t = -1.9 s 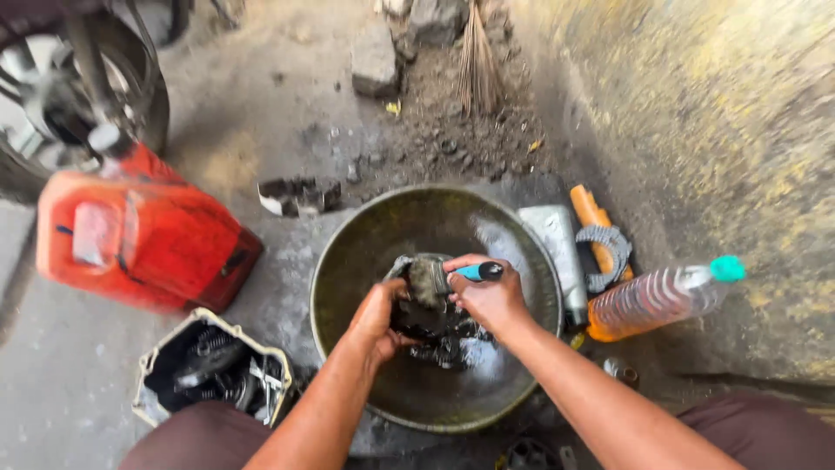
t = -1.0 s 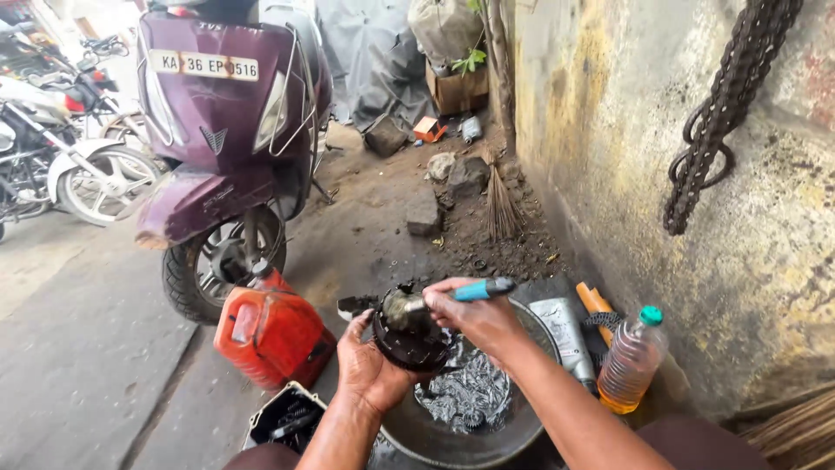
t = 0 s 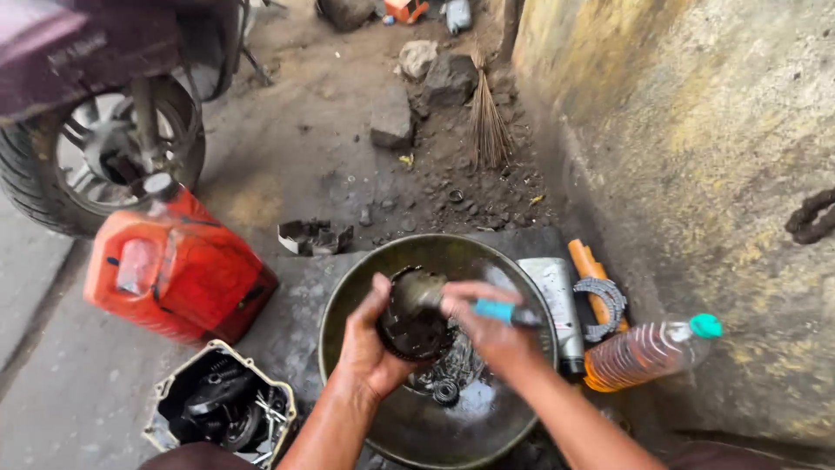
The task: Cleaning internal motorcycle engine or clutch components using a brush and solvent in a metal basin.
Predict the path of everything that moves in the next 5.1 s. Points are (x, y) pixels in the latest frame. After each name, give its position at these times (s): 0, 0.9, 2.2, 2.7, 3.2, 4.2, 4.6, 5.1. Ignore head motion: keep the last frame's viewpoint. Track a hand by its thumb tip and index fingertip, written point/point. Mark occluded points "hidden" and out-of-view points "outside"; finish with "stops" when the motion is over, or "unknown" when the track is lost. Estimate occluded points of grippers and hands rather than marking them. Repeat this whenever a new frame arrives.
black toothed clutch basket: (412, 317) (402, 340) (383, 345) (339, 336) (360, 313) (375, 334) (398, 347) (395, 354)
turquoise-handled paintbrush: (467, 304) (455, 323) (408, 373) (408, 373) (408, 373) (453, 342) (431, 328) (441, 349)
left hand: (378, 287)/(418, 285) (374, 303)/(410, 304) (336, 287)/(378, 291) (304, 297)/(335, 287) (314, 278)/(341, 266) (335, 307)/(377, 299) (360, 304)/(410, 313) (370, 313)/(413, 317)
right hand: (442, 317)/(437, 310) (434, 330)/(432, 323) outside unknown

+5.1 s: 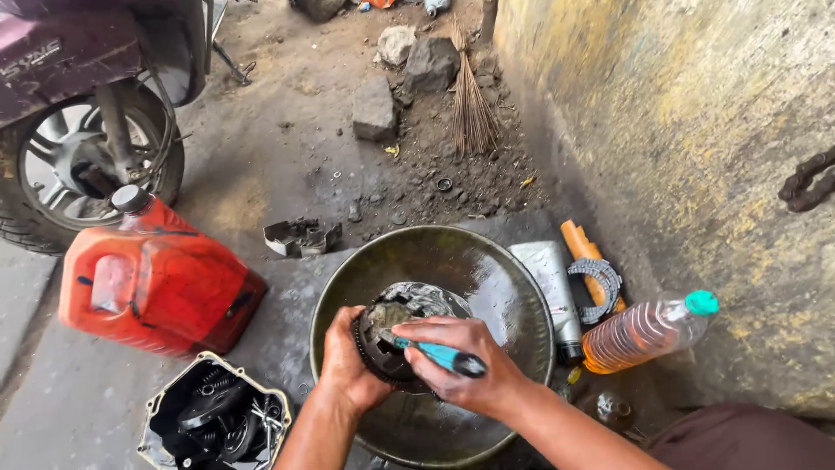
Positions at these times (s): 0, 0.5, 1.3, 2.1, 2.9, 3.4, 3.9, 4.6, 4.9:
black toothed clutch basket: (390, 345) (390, 335) (397, 335) (388, 352) (387, 328) (382, 331) (385, 342) (376, 335) (383, 342)
turquoise-handled paintbrush: (421, 343) (433, 329) (429, 342) (414, 338) (417, 341) (418, 336) (420, 327) (419, 339) (444, 312)
left hand: (361, 306)/(405, 306) (357, 301)/(402, 299) (362, 301)/(405, 298) (353, 310)/(396, 307) (357, 296)/(394, 295) (348, 297)/(387, 294) (352, 300)/(391, 304) (345, 305)/(375, 305) (355, 314)/(377, 309)
right hand: (410, 358)/(398, 335) (422, 336)/(411, 316) (419, 353)/(406, 329) (415, 344)/(407, 327) (416, 347)/(404, 327) (416, 343)/(405, 323) (417, 334)/(406, 315) (408, 352)/(395, 336) (431, 315)/(424, 308)

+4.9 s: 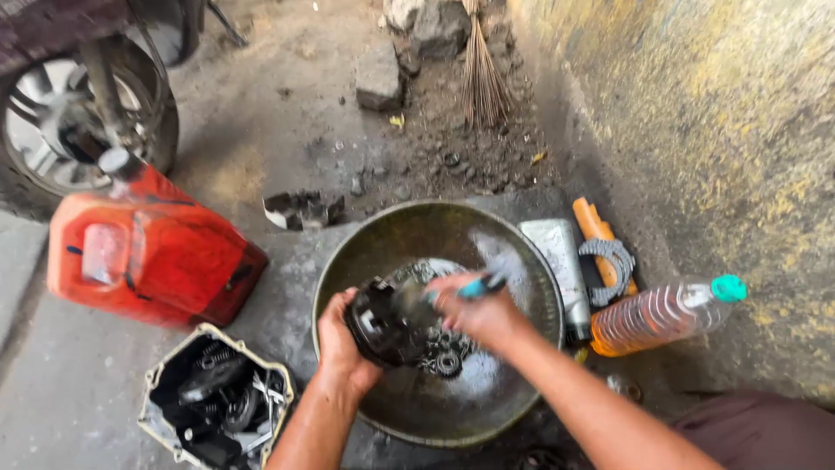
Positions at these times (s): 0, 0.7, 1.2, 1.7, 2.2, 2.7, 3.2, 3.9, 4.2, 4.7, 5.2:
black toothed clutch basket: (385, 322) (389, 323) (386, 332) (392, 325) (394, 321) (394, 318) (402, 318) (402, 324) (394, 317) stops
turquoise-handled paintbrush: (450, 295) (421, 316) (425, 316) (430, 313) (430, 302) (431, 304) (430, 301) (432, 296) (423, 298) (430, 312) (431, 305)
left hand: (356, 294)/(379, 289) (355, 280)/(401, 289) (356, 287)/(388, 291) (357, 287)/(394, 293) (354, 277)/(392, 282) (357, 277)/(399, 286) (367, 271)/(400, 281) (374, 277)/(400, 288) (346, 260)/(406, 277) (369, 285)/(389, 287) (357, 273)/(406, 289)
right hand: (434, 297)/(428, 289) (404, 328)/(393, 304) (410, 324)/(400, 302) (420, 322)/(412, 302) (412, 307)/(404, 286) (426, 311)/(419, 294) (414, 311)/(404, 287) (415, 307)/(408, 285) (407, 308)/(401, 286) (416, 323)/(414, 309) (416, 310)/(411, 290)

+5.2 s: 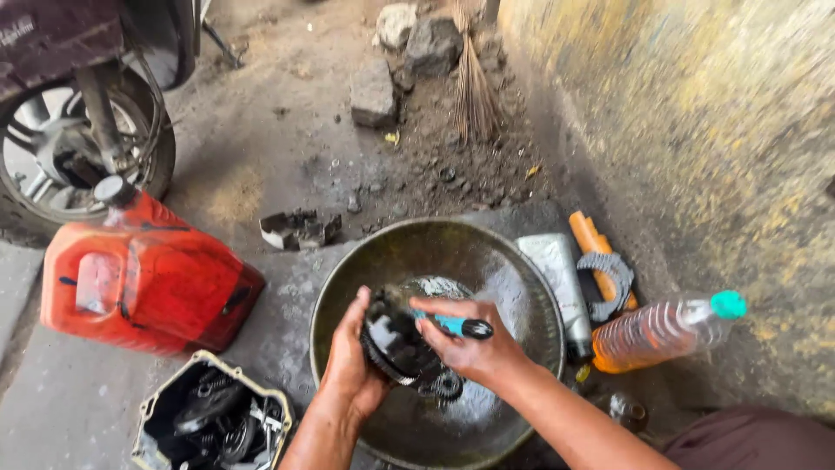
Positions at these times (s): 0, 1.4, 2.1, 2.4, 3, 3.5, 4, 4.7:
black toothed clutch basket: (398, 339) (401, 344) (376, 339) (374, 340) (407, 348) (399, 350) (409, 345) (401, 354)
turquoise-handled paintbrush: (436, 320) (436, 320) (485, 300) (457, 310) (435, 324) stops
left hand: (360, 288)/(410, 303) (374, 299)/(395, 303) (346, 305)/(387, 307) (325, 298)/(373, 301) (369, 300)/(396, 304) (382, 306)/(397, 313) (375, 302)/(402, 307) (372, 312)/(389, 311)
right hand: (421, 325)/(416, 305) (423, 332)/(425, 318) (473, 301)/(473, 294) (455, 319)/(451, 310) (420, 331)/(416, 311) (422, 336)/(421, 324) (422, 321)/(422, 307) (420, 329)/(424, 318)

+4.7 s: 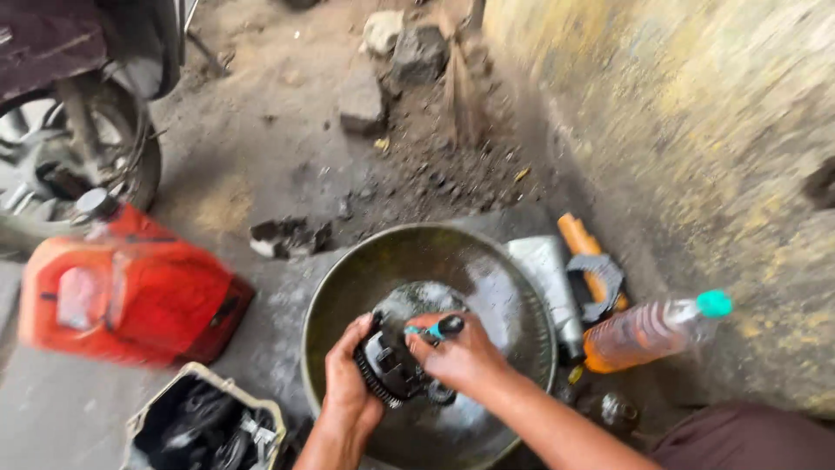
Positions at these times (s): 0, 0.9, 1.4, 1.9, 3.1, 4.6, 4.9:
black toothed clutch basket: (390, 363) (384, 363) (381, 353) (383, 363) (388, 354) (386, 348) (380, 344)
turquoise-handled paintbrush: (424, 332) (431, 322) (437, 313) (420, 340) (422, 352) (433, 354) (441, 324)
left hand: (360, 322)/(377, 320) (360, 312)/(386, 312) (340, 309)/(385, 315) (360, 314)/(379, 318) (368, 305)/(385, 311) (367, 307)/(385, 315) (377, 314)/(389, 305)
right hand: (409, 337)/(413, 326) (415, 326)/(414, 319) (425, 325)/(427, 312) (405, 345)/(403, 329) (409, 365)/(406, 350) (419, 364)/(418, 349) (436, 326)/(431, 317)

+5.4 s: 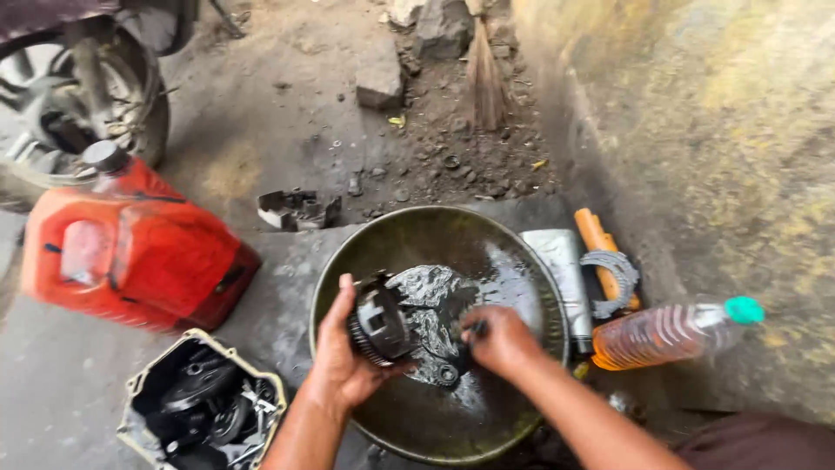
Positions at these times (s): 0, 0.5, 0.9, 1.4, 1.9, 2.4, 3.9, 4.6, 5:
black toothed clutch basket: (378, 321) (406, 328) (392, 321) (407, 337) (408, 345) (419, 345) stops
turquoise-handled paintbrush: (467, 328) (442, 324) (454, 296) (451, 330) (430, 325) (464, 269) (446, 260) stops
left hand: (339, 273)/(395, 285) (393, 288)/(414, 300) (359, 299)/(383, 308) (384, 288)/(421, 297) (395, 296)/(417, 308) (383, 298)/(402, 300) (401, 309)/(403, 295) (397, 301)/(408, 292) (389, 306)/(398, 305)
right hand: (466, 335)/(465, 326) (436, 327)/(433, 315) (440, 303)/(446, 290) (417, 323)/(415, 299) (430, 336)/(424, 317) (423, 300)/(437, 293) (411, 301)/(427, 294) (420, 308)/(433, 293) (418, 309)/(433, 307)

